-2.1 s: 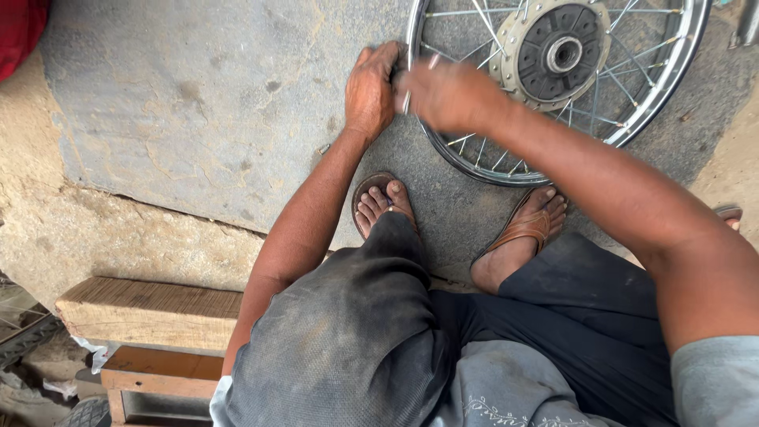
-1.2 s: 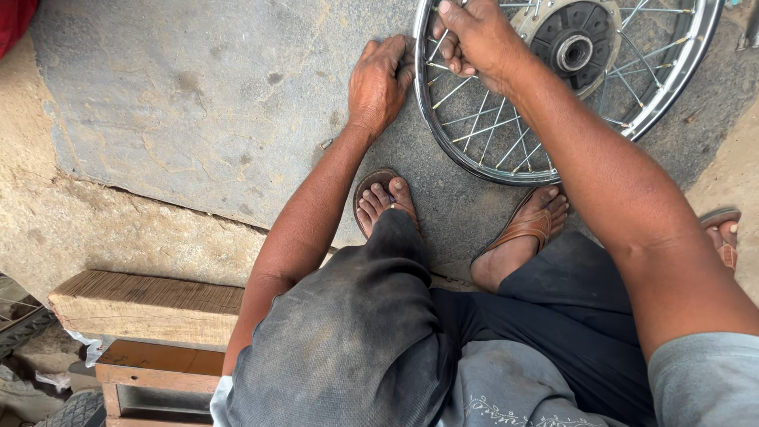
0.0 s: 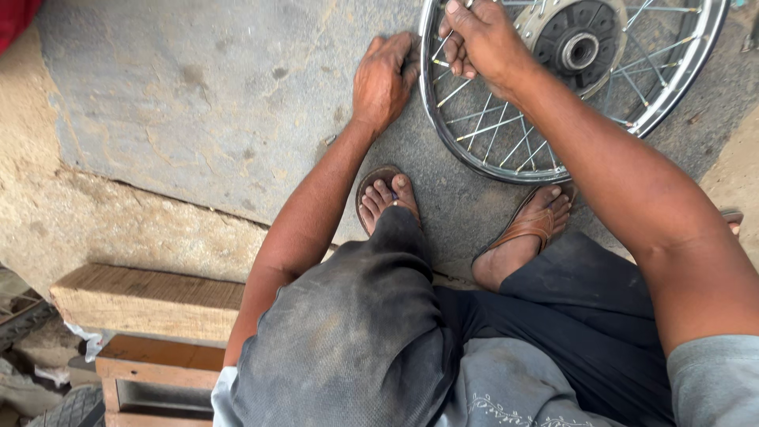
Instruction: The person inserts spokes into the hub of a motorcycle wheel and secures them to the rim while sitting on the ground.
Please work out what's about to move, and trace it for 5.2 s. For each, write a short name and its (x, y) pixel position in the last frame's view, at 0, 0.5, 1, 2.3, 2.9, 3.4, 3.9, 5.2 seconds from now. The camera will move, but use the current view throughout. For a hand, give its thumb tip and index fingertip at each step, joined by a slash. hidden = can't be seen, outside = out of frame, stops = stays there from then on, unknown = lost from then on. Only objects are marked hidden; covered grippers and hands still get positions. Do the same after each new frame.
small metal spoke wrench: (452, 30) (450, 29) (451, 54) (464, 35) (444, 49) (438, 64) (442, 62) (436, 60)
left hand: (419, 64)/(413, 57) (420, 64)/(413, 53) (416, 63)/(413, 47) (418, 49)/(416, 45) (419, 67)/(412, 47) (414, 82)/(410, 67) stops
right hand: (453, 4)/(447, 33) (451, 3)/(447, 31) (444, 46)/(446, 55) (448, 42)/(460, 36) (437, 70)/(443, 50) (434, 80)/(440, 64) (434, 79)/(439, 66) (435, 77)/(442, 59)

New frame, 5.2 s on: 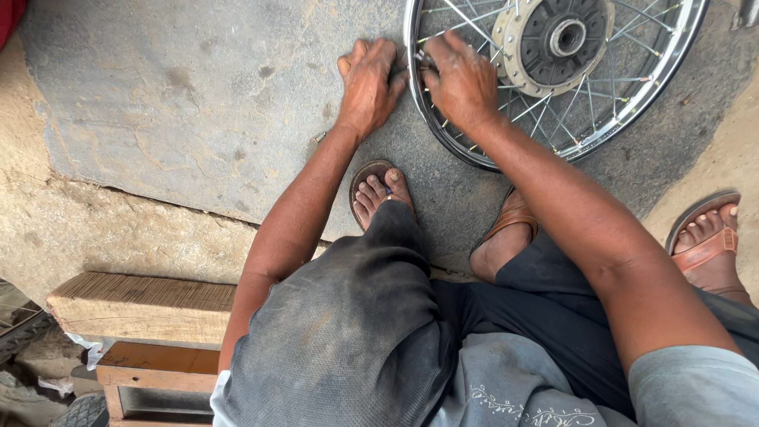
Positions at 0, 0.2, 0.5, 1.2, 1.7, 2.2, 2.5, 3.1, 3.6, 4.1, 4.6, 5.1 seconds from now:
small metal spoke wrench: (427, 59) (423, 64) (428, 64) (427, 56) (429, 61) (426, 62) (425, 63) (428, 66) (458, 56) (478, 62) (432, 38) (436, 40)
left hand: (407, 80)/(401, 67) (408, 78)/(402, 66) (409, 79)/(404, 60) (410, 78)/(405, 61) (413, 78)/(405, 64) (410, 78)/(403, 64) (411, 77)/(403, 66) (410, 80)/(400, 72) (408, 61)/(404, 43) (410, 63)/(402, 50) (408, 58)/(403, 47) (406, 51)/(401, 32)
right hand: (427, 76)/(433, 58) (428, 79)/(430, 63) (428, 78)/(433, 65) (428, 77)/(433, 57) (429, 79)/(440, 57) (427, 81)/(432, 66) (427, 78)/(434, 66) (429, 72)/(435, 64) (453, 43)/(449, 55) (448, 60)/(447, 61) (423, 45)/(429, 40) (426, 51)/(433, 35)

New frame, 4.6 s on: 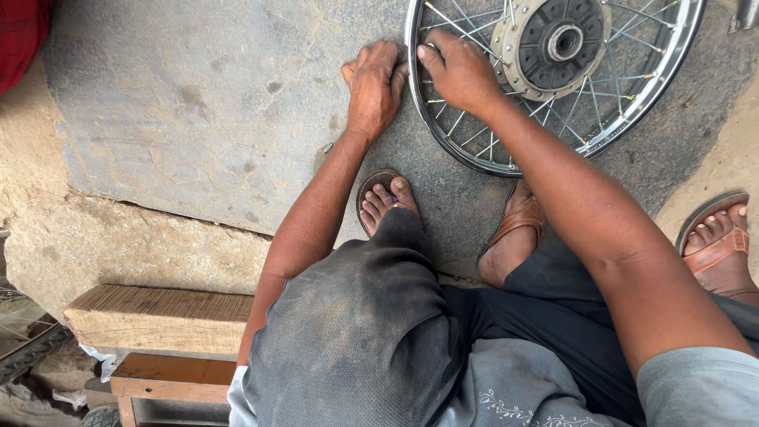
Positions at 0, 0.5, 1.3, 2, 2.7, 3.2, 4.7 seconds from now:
small metal spoke wrench: (431, 47) (434, 49) (456, 26) (439, 34) (437, 35) (451, 29) (420, 41)
left hand: (409, 67)/(404, 57) (406, 60)/(401, 43) (410, 39)/(401, 36) (414, 65)/(400, 55) (412, 66)/(400, 60) (414, 66)/(401, 61) (411, 79)/(396, 58)

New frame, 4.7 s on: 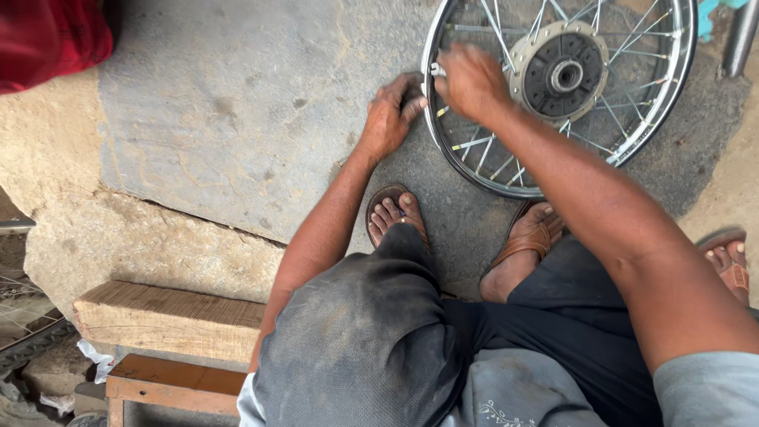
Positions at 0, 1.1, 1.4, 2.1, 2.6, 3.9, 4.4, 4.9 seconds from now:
small metal spoke wrench: (440, 70) (459, 72) (458, 102) (458, 68) (458, 72) (456, 69) (463, 66) (466, 66)
left hand: (429, 104)/(416, 83) (437, 137)/(421, 61) (436, 136)/(421, 63) (436, 139)/(420, 71) stops
right hand: (443, 86)/(446, 68) (454, 57)/(454, 78) (449, 94)/(454, 92) (460, 52)/(454, 74) (459, 52)/(454, 75) (452, 54)/(450, 77) (452, 74)/(450, 82) (451, 65)/(451, 79)

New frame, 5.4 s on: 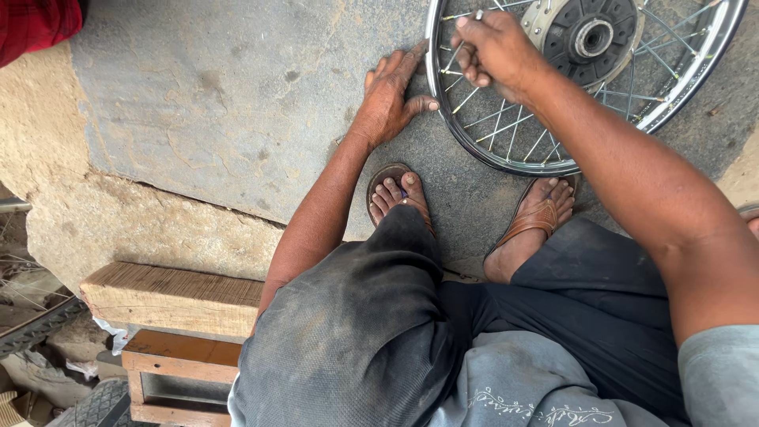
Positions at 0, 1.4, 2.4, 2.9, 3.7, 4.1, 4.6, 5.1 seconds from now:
small metal spoke wrench: (465, 37) (465, 35) (476, 29) (483, 19) (451, 45) (449, 49) (453, 38) (459, 25)
right hand: (460, 23)/(456, 45) (456, 29)/(457, 48) (470, 24)/(462, 38) (471, 15)/(474, 24) (450, 54)/(459, 33) (445, 57)/(454, 35) (450, 46)/(462, 16) (452, 27)/(454, 24)

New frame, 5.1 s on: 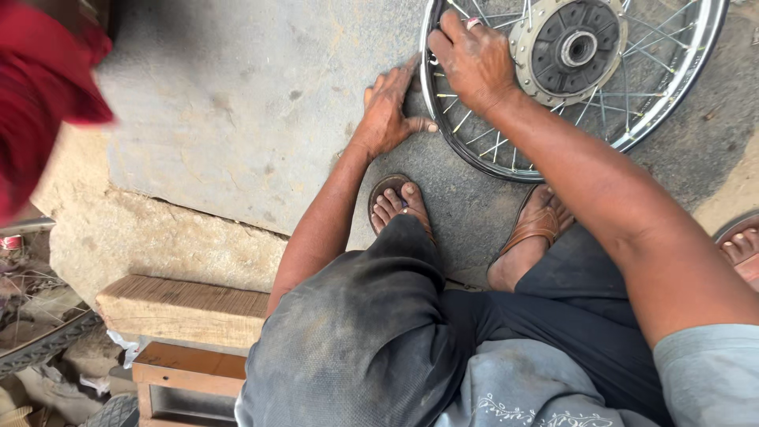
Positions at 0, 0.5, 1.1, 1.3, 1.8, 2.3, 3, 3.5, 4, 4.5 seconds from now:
small metal spoke wrench: (452, 42) (458, 49) (453, 39) (452, 46) (439, 29) (443, 28) (440, 33) (442, 31) (455, 20) (443, 91)
left hand: (438, 136)/(416, 52) (435, 134)/(416, 52) (439, 116)/(415, 52) (439, 116)/(413, 52) (439, 118)/(413, 52) (441, 125)/(414, 54) stops
right hand: (446, 43)/(447, 40) (448, 44)/(447, 40) (446, 41)/(447, 38) (444, 55)/(447, 45) (447, 36)/(450, 28) (439, 44)/(447, 31) (441, 41)/(445, 35) (438, 44)/(442, 27) outside/(473, 21) (449, 67)/(449, 68)

